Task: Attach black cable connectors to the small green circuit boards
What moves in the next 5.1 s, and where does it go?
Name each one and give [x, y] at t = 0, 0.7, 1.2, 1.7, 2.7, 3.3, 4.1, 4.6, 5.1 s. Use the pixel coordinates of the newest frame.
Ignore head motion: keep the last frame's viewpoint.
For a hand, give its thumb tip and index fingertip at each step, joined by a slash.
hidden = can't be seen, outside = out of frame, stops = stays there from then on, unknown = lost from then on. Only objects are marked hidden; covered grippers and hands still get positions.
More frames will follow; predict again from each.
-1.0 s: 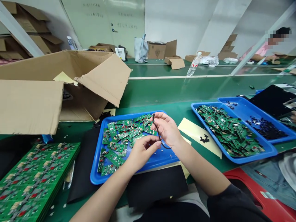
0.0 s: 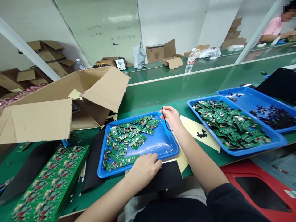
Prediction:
thin black flexible strip: [166, 121] [166, 121] [166, 122] [165, 122] [162, 130] [151, 138] [150, 145] [152, 139] [153, 131]
small green circuit board: hidden hidden hidden hidden [146, 126] [136, 128] [137, 131] [136, 130] [134, 133]
left hand: [157, 166]/[156, 167] [154, 170]/[159, 168] [161, 165]/[162, 169] [150, 132]/[147, 130] [150, 131]/[147, 121] [142, 128]/[141, 129] [146, 132]/[141, 132] [144, 130]/[139, 129] [139, 125]/[138, 127]
right hand: [162, 110]/[164, 109] [161, 110]/[163, 109] [161, 111]/[162, 110] [160, 112]/[160, 110] [149, 123]/[153, 117] [146, 128]/[143, 127] [150, 128]/[147, 132] [145, 129]/[145, 133] [152, 130]/[154, 135]

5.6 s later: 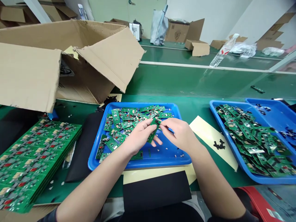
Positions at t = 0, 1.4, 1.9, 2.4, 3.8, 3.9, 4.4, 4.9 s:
thin black flexible strip: [166, 128] [169, 126] [167, 117] [168, 118] [168, 144] [169, 146] [174, 142] [165, 126]
small green circuit board: [153, 129] [156, 129] [157, 126] [157, 124] [157, 123] [158, 123] [163, 130] [149, 116]
left hand: [161, 126]/[159, 128] [160, 126]/[158, 133] [160, 126]/[158, 137] [159, 126]/[161, 119] [158, 128]/[161, 118] [159, 129]/[159, 118] [165, 137]/[167, 127] [153, 125]/[151, 113]
right hand: [162, 127]/[161, 132] [165, 124]/[163, 128] [167, 120]/[171, 101] [169, 120]/[168, 116] [165, 132]/[165, 137] [166, 132]/[167, 138] [165, 129]/[168, 134] [171, 117]/[166, 110]

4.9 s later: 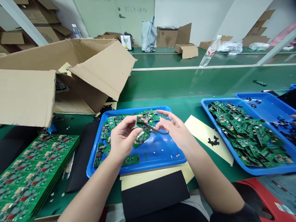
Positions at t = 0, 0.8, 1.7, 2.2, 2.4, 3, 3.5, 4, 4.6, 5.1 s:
thin black flexible strip: [155, 129] [155, 143] [157, 135] [158, 129] [160, 135] [159, 132] [170, 143] [165, 144] [163, 145] [160, 141]
small green circuit board: [138, 122] [149, 127] [152, 139] [152, 133] [150, 131] [151, 129] [153, 131] [151, 130] stops
left hand: [142, 130]/[141, 119] [150, 135]/[151, 124] [154, 137]/[154, 140] [154, 139]/[156, 129] [153, 137]/[154, 127] [151, 132]/[151, 124] [149, 134]/[153, 129] [146, 132]/[150, 126] [151, 134]/[151, 125] [149, 134]/[152, 124]
right hand: [160, 120]/[157, 114] [154, 132]/[156, 135] [159, 126]/[156, 127] [158, 131]/[158, 128] [158, 132]/[161, 132] [158, 133]/[159, 134] [175, 117]/[169, 119] [157, 135]/[152, 126] [154, 135]/[150, 127] [153, 133]/[154, 132]

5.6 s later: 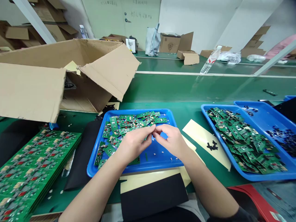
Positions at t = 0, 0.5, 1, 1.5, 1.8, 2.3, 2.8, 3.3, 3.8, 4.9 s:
thin black flexible strip: [155, 131] [165, 131] hidden hidden hidden hidden hidden hidden hidden hidden
small green circuit board: hidden hidden hidden hidden [143, 143] [143, 143] [143, 143] [147, 144] [149, 143] [153, 146]
black foam sheet: [154, 195] [154, 195] [154, 195] [154, 195] [171, 196] [155, 178] [159, 184] stops
yellow backing paper sheet: [156, 176] [156, 176] [156, 176] [156, 176] [190, 169] [184, 173] [181, 183] stops
left hand: [151, 136]/[157, 129] [148, 133]/[154, 129] [142, 126]/[144, 122] [157, 134]/[158, 126] [169, 198]/[176, 182] [162, 195]/[171, 174] [143, 152]/[145, 147] [137, 145]/[138, 145] [140, 142]/[143, 139] [161, 140]/[159, 144]
right hand: [155, 133]/[153, 137] [161, 129]/[160, 132] [155, 130]/[160, 122] [224, 119]/[232, 116] [271, 118]/[275, 118] [245, 116]/[247, 114] [168, 122]/[168, 118] [164, 129]/[166, 125] [162, 132]/[164, 127] [162, 133]/[159, 133]

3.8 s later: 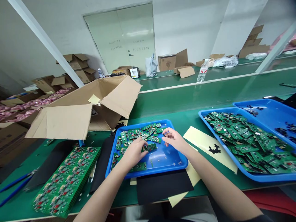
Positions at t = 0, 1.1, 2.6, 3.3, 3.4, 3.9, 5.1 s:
left hand: [146, 150]/[148, 147] [159, 145]/[159, 149] [159, 143]/[155, 146] [153, 140]/[157, 140] [155, 143]/[159, 143] [158, 145]/[160, 152] [158, 143]/[160, 153]
right hand: [161, 139]/[164, 135] [160, 139]/[159, 140] [159, 145]/[160, 150] [165, 146]/[167, 152] [162, 146]/[164, 152] stops

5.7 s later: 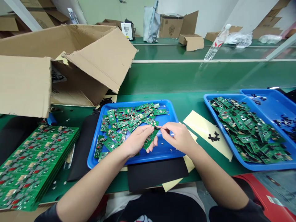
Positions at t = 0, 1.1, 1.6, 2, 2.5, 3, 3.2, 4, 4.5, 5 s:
thin black flexible strip: [160, 128] [157, 119] [158, 121] [165, 122] [166, 123] [166, 123] [167, 139] [168, 142] [164, 140] [161, 132]
small green circuit board: [151, 136] [151, 131] [154, 137] [156, 130] [155, 128] [154, 126] [156, 127] [157, 132] [159, 135] [159, 132]
left hand: [158, 127]/[158, 141] [154, 124]/[154, 137] [159, 130]/[162, 140] [159, 136]/[162, 125] [158, 133]/[159, 124] [156, 132]/[156, 122] [155, 133]/[157, 126] [160, 138]/[158, 128] [162, 142]/[161, 133] [160, 141]/[159, 131]
right hand: [163, 130]/[164, 136] [163, 127]/[161, 123] [162, 129]/[159, 127] [164, 129]/[164, 131] [161, 132]/[162, 132] [167, 135]/[164, 127] [171, 125]/[166, 119] [162, 139]/[166, 147] [160, 140]/[165, 145] [160, 132]/[163, 131]

